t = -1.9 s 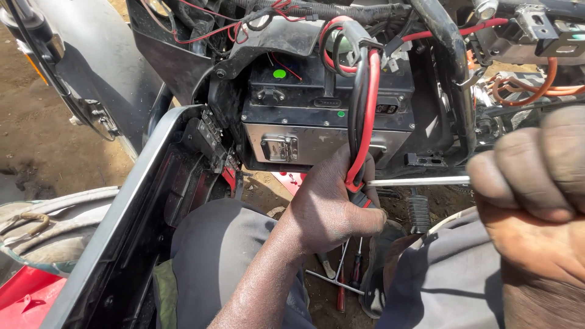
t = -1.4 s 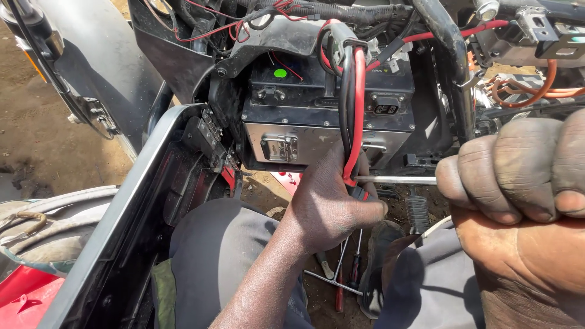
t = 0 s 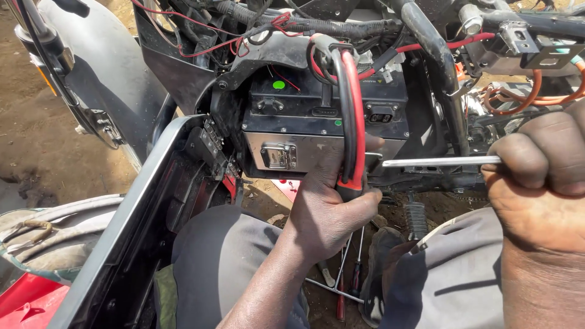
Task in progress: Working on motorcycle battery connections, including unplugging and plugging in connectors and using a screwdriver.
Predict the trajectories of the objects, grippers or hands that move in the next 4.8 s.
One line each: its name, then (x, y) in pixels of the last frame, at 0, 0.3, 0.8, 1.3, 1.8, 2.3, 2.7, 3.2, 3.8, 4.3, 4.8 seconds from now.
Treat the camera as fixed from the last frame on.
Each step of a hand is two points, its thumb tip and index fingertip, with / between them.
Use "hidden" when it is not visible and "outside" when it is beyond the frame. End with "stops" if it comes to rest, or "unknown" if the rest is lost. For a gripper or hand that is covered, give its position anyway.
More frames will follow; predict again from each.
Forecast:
red-handled screwdriver: (420, 176) (429, 175) (402, 179) (407, 179) (450, 179) (416, 188) (399, 189) (443, 191) (408, 201) (401, 166) (396, 140)
battery connector with red and black cables: (350, 189) (354, 186) (350, 184) (357, 196) (357, 185) (362, 189) (356, 194) (353, 190) (351, 196) (358, 193) (385, 272)
left hand: (376, 195)/(380, 142) (371, 180)/(359, 179) (356, 183)/(344, 161) (350, 205)/(350, 184) (376, 184)/(359, 184) (394, 193)/(368, 188) (362, 196)/(353, 200) (366, 198)/(360, 194) (354, 204)/(353, 199) (368, 202)/(359, 197) (410, 254)/(397, 260)

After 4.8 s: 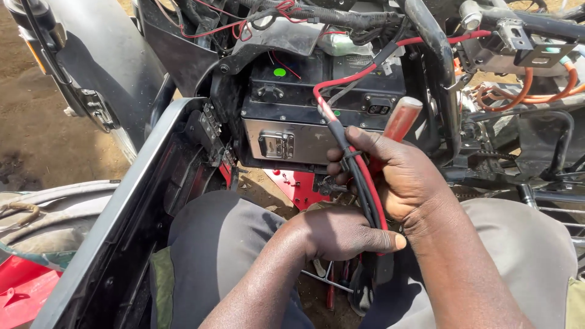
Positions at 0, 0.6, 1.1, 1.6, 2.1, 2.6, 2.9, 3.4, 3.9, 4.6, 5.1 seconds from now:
red-handled screwdriver: (395, 130) (390, 135) (345, 186) (447, 129) (419, 147) (390, 190) (343, 222) (324, 245) (336, 212) (291, 259) (283, 264)
battery connector with red and black cables: (379, 256) (382, 255) (351, 249) (340, 251) (356, 283) (322, 285) (285, 263) (276, 245) (278, 239) (257, 238) (247, 252)
left hand: (404, 239)/(390, 246) (322, 114)/(348, 144) (311, 115)/(320, 142) (313, 157)/(340, 180) (382, 306)/(355, 255) (354, 302)/(341, 268) (308, 259)/(298, 237) (304, 244)/(278, 214) (295, 243)/(267, 199) (236, 226)/(242, 207) (211, 238)/(233, 234)
right hand: (353, 131)/(341, 142) (346, 141)/(341, 139) (309, 186)/(342, 204) (370, 139)/(366, 159) (367, 129)/(365, 137) (325, 203)/(313, 144) (289, 223)/(265, 185) (287, 234)/(259, 208) (297, 229)/(294, 195) (276, 278)/(266, 204) (252, 284)/(282, 249)

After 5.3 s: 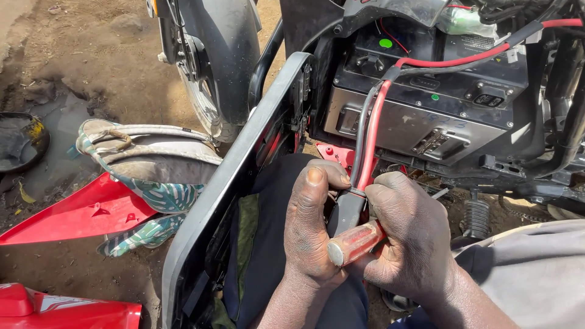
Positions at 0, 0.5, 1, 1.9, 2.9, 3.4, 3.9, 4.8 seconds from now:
red-handled screwdriver: (370, 235) (377, 240) (375, 224) (366, 180) (534, 171) (351, 188) (350, 192) (310, 168)
battery connector with red and black cables: (346, 212) (351, 212) (340, 194) (322, 212) (328, 212) (322, 210) stops
left hand: (315, 177)/(344, 190) (344, 190)/(350, 188) (328, 189)/(335, 176) (307, 180)/(315, 171) (327, 185)/(333, 170) (313, 195)/(321, 142) (316, 197)/(336, 161) (317, 197)/(328, 170)
right hand: (346, 242)/(380, 226) (347, 235)/(369, 207) (342, 240)/(367, 185) (365, 198)/(353, 174) (529, 204)/(475, 154) (366, 214)/(351, 201) (318, 254)/(354, 214) (324, 254)/(353, 209)

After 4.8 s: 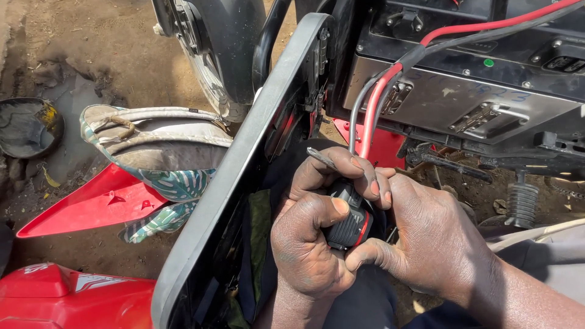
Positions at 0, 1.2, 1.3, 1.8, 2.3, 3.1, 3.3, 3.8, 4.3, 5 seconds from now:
red-handled screwdriver: (331, 164) (461, 175) (459, 174) (439, 181) (381, 181) (420, 183) (416, 190) (418, 196) (416, 177) (409, 172)
battery connector with red and black cables: (348, 224) (428, 209) (427, 209) (409, 210) (420, 214) (407, 206) (409, 208) (421, 206) (407, 198) (368, 218)
left hand: (344, 218)/(357, 182) (456, 257)/(436, 164) (462, 259)/(444, 160) (440, 222)/(423, 161) (465, 186)/(439, 210) (420, 161)/(385, 209) (431, 162)/(397, 211) (434, 174)/(426, 203) (453, 201)/(432, 177) (352, 196)/(365, 145)
right hand: (350, 268)/(381, 210) (436, 249)/(403, 176) (426, 246)/(402, 169) (408, 250)/(455, 203) (389, 243)/(421, 196) (375, 242)/(447, 199) (387, 241)/(431, 201) (389, 227)/(434, 210) (385, 232)/(437, 202) (384, 278)/(413, 186)

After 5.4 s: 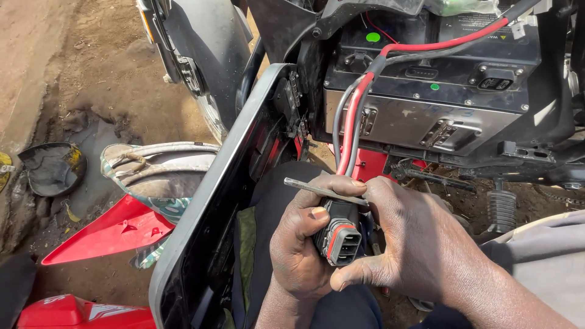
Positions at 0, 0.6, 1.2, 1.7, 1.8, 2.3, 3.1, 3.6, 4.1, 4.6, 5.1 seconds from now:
red-handled screwdriver: (355, 200) (336, 207) (393, 168) outside outside (550, 103) (548, 101) (469, 126) (471, 125) (466, 128) (475, 124)
battery connector with red and black cables: (339, 235) (344, 236) (372, 208) (499, 130) (507, 126) (485, 104) (491, 97) (431, 132) (430, 132) stops
left hand: (325, 212)/(357, 190) (373, 213)/(351, 219) (330, 185)/(353, 135) (456, 137)/(440, 128) (460, 157)/(446, 142) (456, 120)/(460, 105) (477, 105)/(477, 89) (401, 56)/(398, 39) (408, 72)/(403, 45) (410, 71)/(409, 46) (404, 64)/(401, 46)
right hand: (331, 286)/(359, 200) (340, 264)/(376, 226) (371, 224)/(373, 191) (526, 102)/(540, 117) (535, 102)/(554, 115) (494, 112)/(515, 101) (499, 98)/(514, 91) (438, 132)/(444, 128) (439, 133)/(444, 130) (436, 132)/(443, 126) (441, 131)/(453, 131)

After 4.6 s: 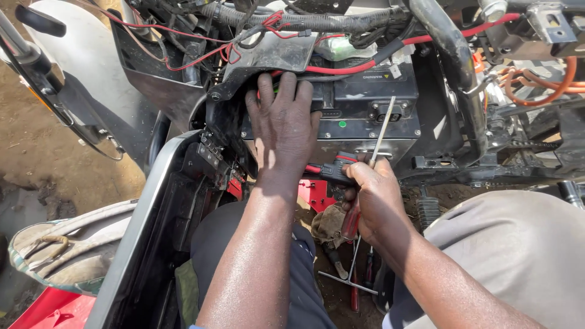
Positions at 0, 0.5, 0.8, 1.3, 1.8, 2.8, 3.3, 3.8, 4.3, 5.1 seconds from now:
red-handled screwdriver: (372, 163) (374, 164) (373, 164) (372, 164) (371, 165) (322, 210) stops
battery connector with red and black cables: (339, 170) (339, 176) (337, 175) (336, 177) (337, 177) (298, 215) stops
left hand: (314, 117)/(306, 98) (307, 112)/(299, 99) (301, 110)/(299, 100) (295, 109)/(298, 101) (296, 108)/(299, 99) (286, 109)/(299, 97) (276, 70)/(292, 85) (250, 68)/(277, 78) (253, 70)/(277, 80) (257, 67)/(280, 80)
right hand: (348, 171)/(355, 161) (348, 175)/(359, 171) (347, 174)/(358, 170) (347, 175)/(357, 171) (347, 175)/(357, 171) (303, 221)/(312, 215) (313, 219)/(314, 215) (311, 221)/(314, 214) (307, 219)/(312, 214) (301, 219)/(313, 215)

